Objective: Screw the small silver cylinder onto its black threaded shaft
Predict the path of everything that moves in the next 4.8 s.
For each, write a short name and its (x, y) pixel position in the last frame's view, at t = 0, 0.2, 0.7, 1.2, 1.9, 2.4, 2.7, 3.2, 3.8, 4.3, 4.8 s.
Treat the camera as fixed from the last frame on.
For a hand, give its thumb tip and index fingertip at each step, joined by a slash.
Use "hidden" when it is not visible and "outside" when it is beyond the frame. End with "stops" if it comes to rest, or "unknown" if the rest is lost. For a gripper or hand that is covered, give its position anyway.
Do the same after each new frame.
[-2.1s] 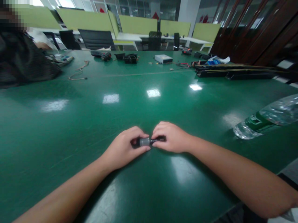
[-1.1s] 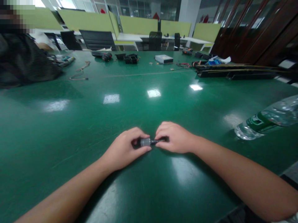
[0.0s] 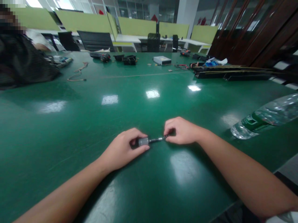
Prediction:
small dark coil spring: (168, 136) (168, 136) (161, 139) (156, 141) (155, 139) (155, 140) (155, 141) (155, 140) (156, 141) (160, 141) (167, 138)
right hand: (168, 139)/(166, 139) (167, 139)/(166, 139) (159, 143)/(158, 141) (153, 148)/(152, 143) (152, 144)/(150, 142) (154, 145)/(151, 143) (153, 145)/(151, 143) (151, 146)/(149, 143) (156, 145)/(154, 144) (160, 145)/(159, 145) (167, 141)/(165, 141)

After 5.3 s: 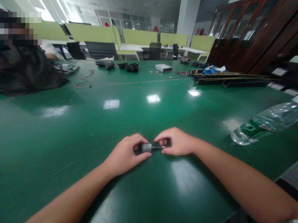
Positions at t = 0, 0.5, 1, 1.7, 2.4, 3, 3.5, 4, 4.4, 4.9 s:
small dark coil spring: (163, 146) (158, 147) (158, 147) (160, 148) (163, 147) (170, 139) (162, 145) (158, 147) stops
right hand: (162, 152)/(155, 145) (156, 152)/(156, 148) (156, 153)/(155, 151) (159, 151)/(158, 150) (162, 151)/(162, 150) (171, 143)/(170, 142) (161, 150)/(160, 148) (156, 152)/(155, 149) (156, 153)/(154, 150) (158, 152)/(158, 150)

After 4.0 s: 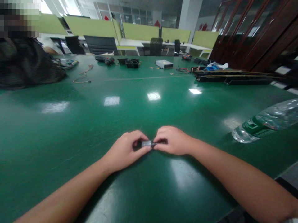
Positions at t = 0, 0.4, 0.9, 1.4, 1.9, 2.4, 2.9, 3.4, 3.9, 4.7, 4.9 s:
small dark coil spring: (157, 143) (158, 143) (159, 144) (161, 144) (169, 141) (163, 142) (157, 143) (157, 144) (159, 144) (170, 137) (170, 138)
right hand: (155, 148)/(154, 145) (155, 149)/(154, 146) (157, 148)/(157, 147) (160, 148)/(160, 147) (167, 145)/(166, 145) (161, 147)/(161, 146) (155, 149)/(154, 147) (156, 149)/(153, 146) (158, 148)/(157, 146) (169, 141)/(167, 141) (170, 142)/(168, 141)

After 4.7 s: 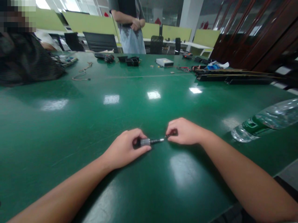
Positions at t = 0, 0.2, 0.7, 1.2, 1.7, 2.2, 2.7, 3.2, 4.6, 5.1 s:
small dark coil spring: (169, 135) (169, 136) (156, 141) (156, 141) (156, 142) (158, 142) (165, 140) (168, 138) (156, 141) (159, 141)
right hand: (169, 140)/(167, 139) (170, 140)/(168, 139) (153, 146)/(152, 143) (155, 147)/(152, 143) (156, 146)/(154, 144) (158, 146)/(157, 144) (165, 144)/(163, 143) (168, 143)/(166, 142) (155, 146)/(152, 144) (161, 146)/(159, 145)

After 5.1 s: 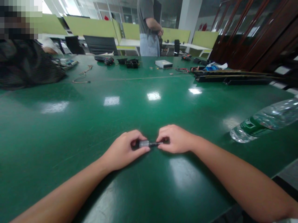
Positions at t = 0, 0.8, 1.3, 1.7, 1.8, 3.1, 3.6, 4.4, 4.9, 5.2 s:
small dark coil spring: (158, 143) (169, 136) (155, 144) (155, 144) (156, 144) (156, 144) (157, 144) (168, 138) (156, 143) (156, 143)
right hand: (160, 147)/(159, 146) (170, 141)/(168, 139) (152, 150)/(152, 146) (153, 151)/(152, 145) (154, 150)/(151, 145) (157, 148)/(154, 147) (157, 149)/(156, 146) (168, 142)/(167, 141) (156, 148)/(151, 145) (156, 147)/(152, 146)

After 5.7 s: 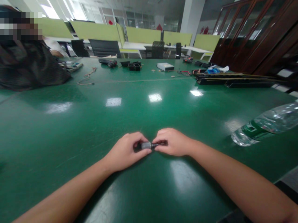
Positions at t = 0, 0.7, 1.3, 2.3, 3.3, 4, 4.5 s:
small dark coil spring: (157, 144) (158, 145) (159, 145) (170, 138) (158, 145) stops
left hand: (150, 150)/(147, 147) (150, 151)/(147, 146) (149, 150)/(139, 147) (151, 149)/(146, 146) (151, 145)/(149, 146) stops
right hand: (156, 149)/(153, 147) (158, 148)/(155, 147) (159, 148)/(157, 147) (170, 143)/(168, 142) (154, 150)/(153, 147) (157, 149)/(155, 147) (160, 148)/(159, 147)

